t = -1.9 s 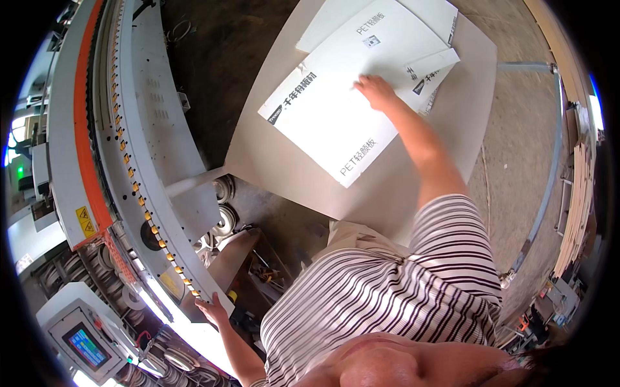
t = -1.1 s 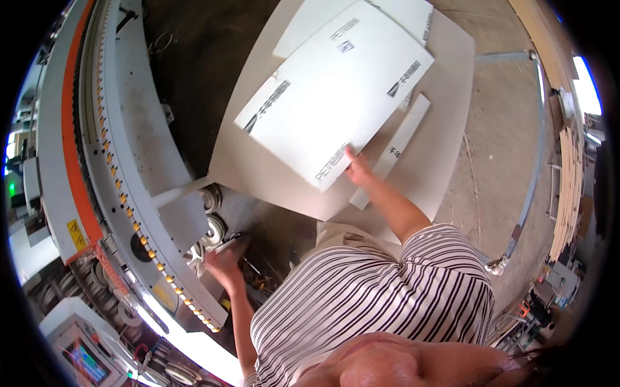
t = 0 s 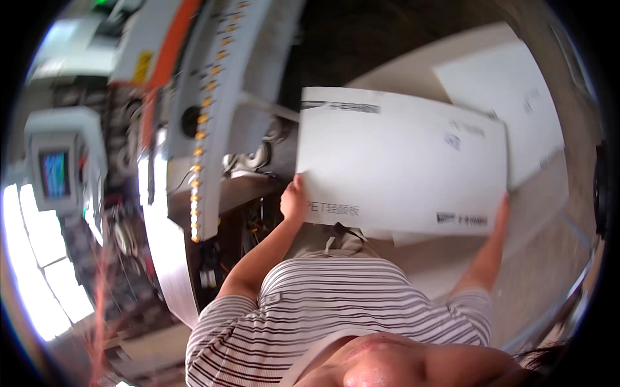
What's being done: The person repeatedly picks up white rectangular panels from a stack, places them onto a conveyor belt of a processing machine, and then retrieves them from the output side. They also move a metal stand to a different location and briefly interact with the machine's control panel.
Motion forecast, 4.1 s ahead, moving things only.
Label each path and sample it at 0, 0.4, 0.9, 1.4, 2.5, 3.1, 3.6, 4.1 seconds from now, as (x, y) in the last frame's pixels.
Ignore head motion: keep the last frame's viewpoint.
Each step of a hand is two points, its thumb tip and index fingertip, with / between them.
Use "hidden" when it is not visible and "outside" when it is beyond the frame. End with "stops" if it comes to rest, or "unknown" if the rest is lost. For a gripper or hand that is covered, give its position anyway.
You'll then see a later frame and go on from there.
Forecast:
long white rectangular panel: (405, 163) (350, 189) (397, 226) (393, 249) (451, 178) hidden hidden hidden
wide white rectangular panel: (509, 102) (509, 102) (509, 102) (509, 102) (509, 102) (550, 178) (548, 192) (503, 223)
left hand: (298, 178)/(300, 189) (211, 213)/(218, 224) (227, 210)/(205, 203) (266, 211)/(238, 201) (234, 156)/(221, 142) (436, 281)/(438, 265) (467, 240)/(459, 237) (410, 224)/(408, 225)
right hand: (504, 194)/(497, 192) (490, 190)/(483, 189) (501, 205)/(487, 198) (490, 231)/(489, 209) (484, 214)/(472, 199) (528, 241)/(524, 243) (510, 245)/(503, 251) (478, 272)/(476, 274)

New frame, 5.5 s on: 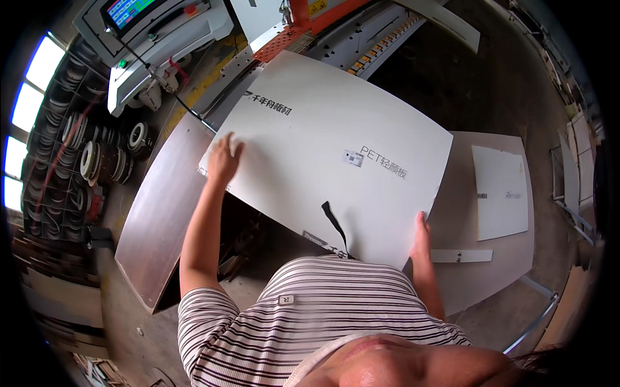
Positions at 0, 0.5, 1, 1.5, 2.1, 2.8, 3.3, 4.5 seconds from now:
wide white rectangular panel: (334, 160) (308, 152) (309, 141) (355, 132) (473, 90) stops
white panel with a brown mark: (501, 192) (501, 192) (501, 192) (501, 192) (498, 205) (484, 207) (443, 196) (350, 174)
left hand: (240, 145)/(229, 133) (245, 154)/(236, 142) (246, 148)/(244, 145) (245, 114)/(244, 108) (451, 161)/(455, 152) (452, 156)/(449, 140) (370, 172)/(352, 162) (247, 142)/(233, 159)
right hand: (421, 213)/(412, 213) (394, 211)/(397, 205) (395, 209)/(397, 205) (390, 166)/(389, 172) (466, 228)/(474, 241) (456, 242)/(463, 255) (465, 229)/(477, 229) (428, 222)/(420, 227)

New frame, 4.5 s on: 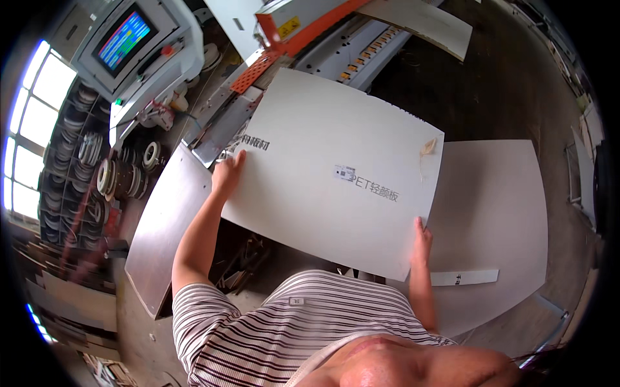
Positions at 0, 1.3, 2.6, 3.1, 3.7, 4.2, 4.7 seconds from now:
white panel with a brown mark: (334, 174) (235, 168) outside stops
narrow white board strip: (461, 278) (461, 278) (457, 272) (473, 202) (235, 187) (199, 146) (194, 129)
left hand: (244, 152)/(235, 168) (239, 188)/(233, 174) (310, 171)/(310, 160) (336, 210)/(338, 198) (216, 224)/(202, 205) (197, 201)/(187, 190) (186, 188)/(179, 178)
right hand: (420, 218)/(413, 223) (324, 215)/(333, 209) (434, 262)/(441, 283) (448, 216)/(448, 211) (292, 176)/(271, 164) (230, 141)/(223, 126) (215, 132)/(223, 125)

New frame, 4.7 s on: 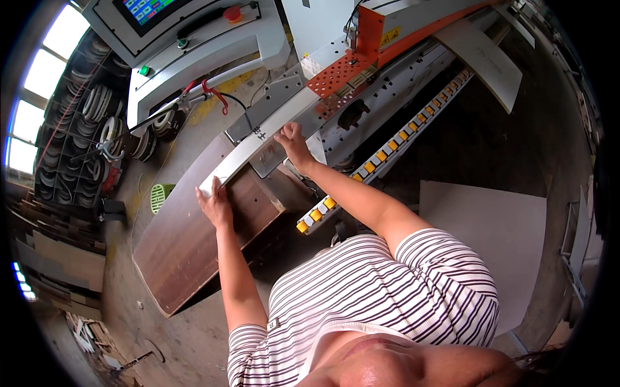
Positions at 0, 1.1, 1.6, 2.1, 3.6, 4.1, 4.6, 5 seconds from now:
narrow white board strip: (260, 136) (308, 91) (321, 101) hidden hidden hidden hidden hidden
flat cart with metal handle: (489, 242) (489, 242) (489, 242) (473, 284) (515, 289) (533, 272) (551, 249) (566, 228)
left hand: (224, 187)/(216, 175) (265, 144)/(249, 145) (298, 113)/(284, 103) (353, 195)/(354, 177) (495, 358)/(510, 341) (542, 307)/(540, 305) (562, 269)/(560, 269) (572, 236)/(570, 236)
right hand: (276, 136)/(284, 127) (357, 76)/(349, 90) (424, 209)/(420, 212) outside (421, 377)/(421, 378) (444, 373)/(442, 373) (517, 318)/(517, 318) (519, 314)/(520, 314)

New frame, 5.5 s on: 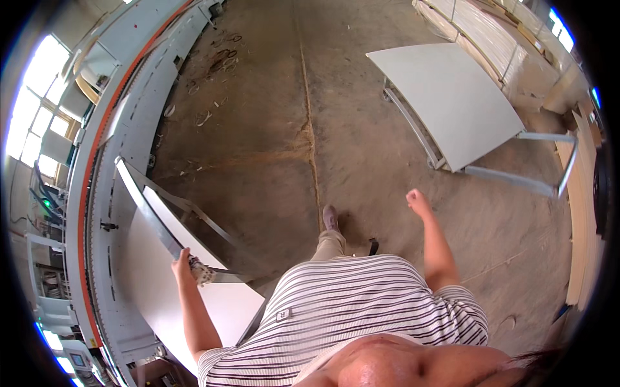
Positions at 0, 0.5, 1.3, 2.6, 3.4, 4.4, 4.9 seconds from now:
flat cart with metal handle: (174, 271) (180, 163) (223, 50) outside outside outside outside
left hand: (187, 248)/(188, 256) (192, 157)/(193, 164) (219, 69)/(218, 78) (271, 3)/(270, 6) outside outside outside
right hand: (407, 195)/(408, 197) (405, 152)/(406, 155) (351, 28)/(351, 30) (353, 6)/(354, 7) outside outside outside

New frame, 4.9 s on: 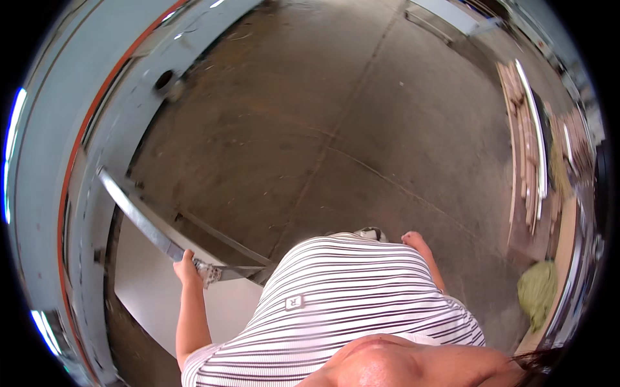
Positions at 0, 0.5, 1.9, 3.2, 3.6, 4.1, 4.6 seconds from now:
flat cart with metal handle: (170, 285) (218, 154) (306, 19) outside outside outside outside
left hand: (190, 253)/(189, 255) (227, 150)/(225, 154) (307, 16)/(296, 17) outside outside outside outside
right hand: (403, 238)/(404, 241) (426, 155)/(426, 159) (414, 19)/(414, 21) outside outside outside outside

